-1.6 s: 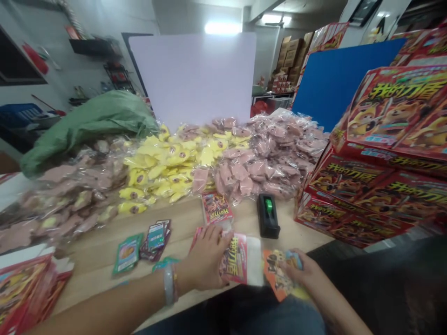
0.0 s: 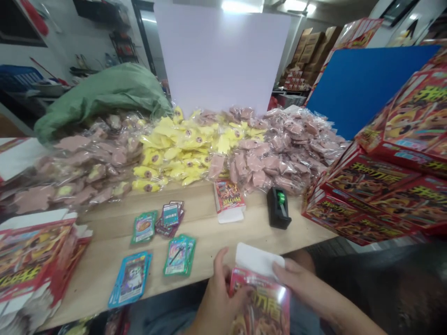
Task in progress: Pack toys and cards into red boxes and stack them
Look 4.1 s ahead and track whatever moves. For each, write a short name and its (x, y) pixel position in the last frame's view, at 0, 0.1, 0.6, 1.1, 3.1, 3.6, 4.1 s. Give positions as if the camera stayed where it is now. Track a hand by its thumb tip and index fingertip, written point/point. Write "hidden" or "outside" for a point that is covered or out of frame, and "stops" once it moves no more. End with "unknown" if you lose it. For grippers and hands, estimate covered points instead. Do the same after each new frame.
red printed toy box: (260, 302) (259, 297) (253, 311) (241, 282) hidden hidden hidden
left hand: (248, 282)/(233, 251) (247, 286)/(234, 254) (245, 303)/(228, 255) (242, 261)/(260, 241) unknown
right hand: (267, 263)/(255, 270) (262, 259)/(250, 256) (243, 272)/(231, 270) (286, 225)/(282, 220) unknown

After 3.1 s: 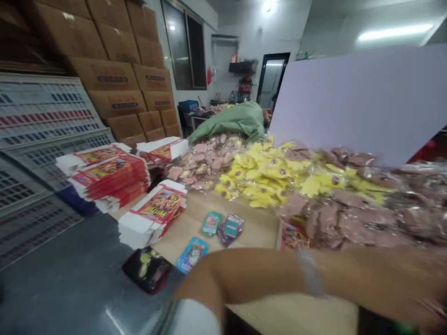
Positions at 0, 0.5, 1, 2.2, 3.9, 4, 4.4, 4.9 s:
red printed toy box: (296, 237) (296, 237) (296, 237) (301, 243) outside outside outside (339, 315)
orange-backed cards with yellow toy: hidden hidden (233, 218) (359, 257) hidden hidden hidden hidden

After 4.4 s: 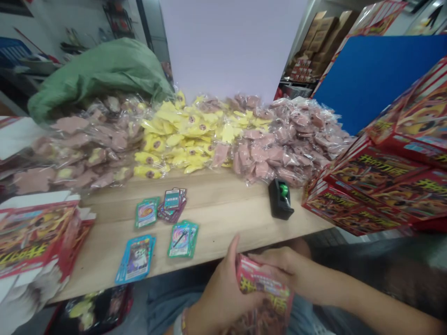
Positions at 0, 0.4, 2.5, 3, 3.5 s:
red printed toy box: (264, 298) (259, 208) outside outside outside
red printed toy box: (31, 240) (31, 240) hidden (338, 205) (271, 255)
left hand: (262, 297)/(236, 235) (252, 216)/(262, 209) unknown

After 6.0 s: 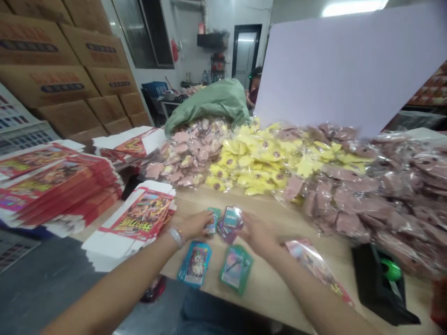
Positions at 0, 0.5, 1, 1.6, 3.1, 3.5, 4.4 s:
red printed toy box: (318, 268) (318, 268) (318, 268) (315, 222) outside outside outside
small bunch of orange-backed cards: hidden hidden (319, 218) (304, 166) hidden hidden hidden
left hand: (211, 230)/(215, 222) (209, 228)/(216, 228) (308, 240)/(316, 225) (304, 245)/(301, 207) outside outside/(299, 286) outside/(317, 309)
right hand: (247, 233)/(246, 224) (231, 227)/(228, 229) (320, 197)/(319, 202) (304, 155)/(306, 156) outside outside outside

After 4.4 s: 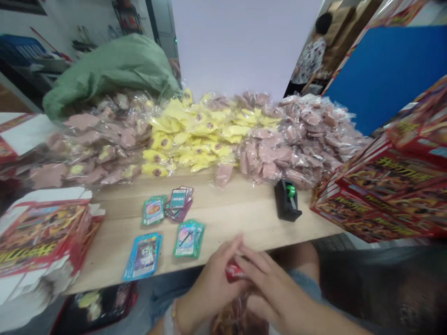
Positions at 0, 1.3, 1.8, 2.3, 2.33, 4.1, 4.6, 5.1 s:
red printed toy box: (239, 288) hidden (246, 215) outside outside outside outside outside
red printed toy box: (38, 233) (38, 233) (193, 197) outside outside hidden (317, 204) (269, 260)
left hand: (245, 282)/(237, 235) (206, 219)/(204, 189) unknown

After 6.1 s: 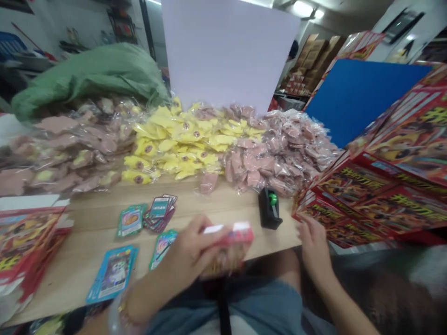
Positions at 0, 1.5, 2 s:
red printed toy box: (227, 249) (220, 210) (220, 210)
left hand: (227, 242)/(241, 228) (130, 232)/(136, 226) (139, 202)/(155, 199)
right hand: (290, 226)/(284, 216) (152, 217)/(149, 217) (157, 194)/(160, 197)

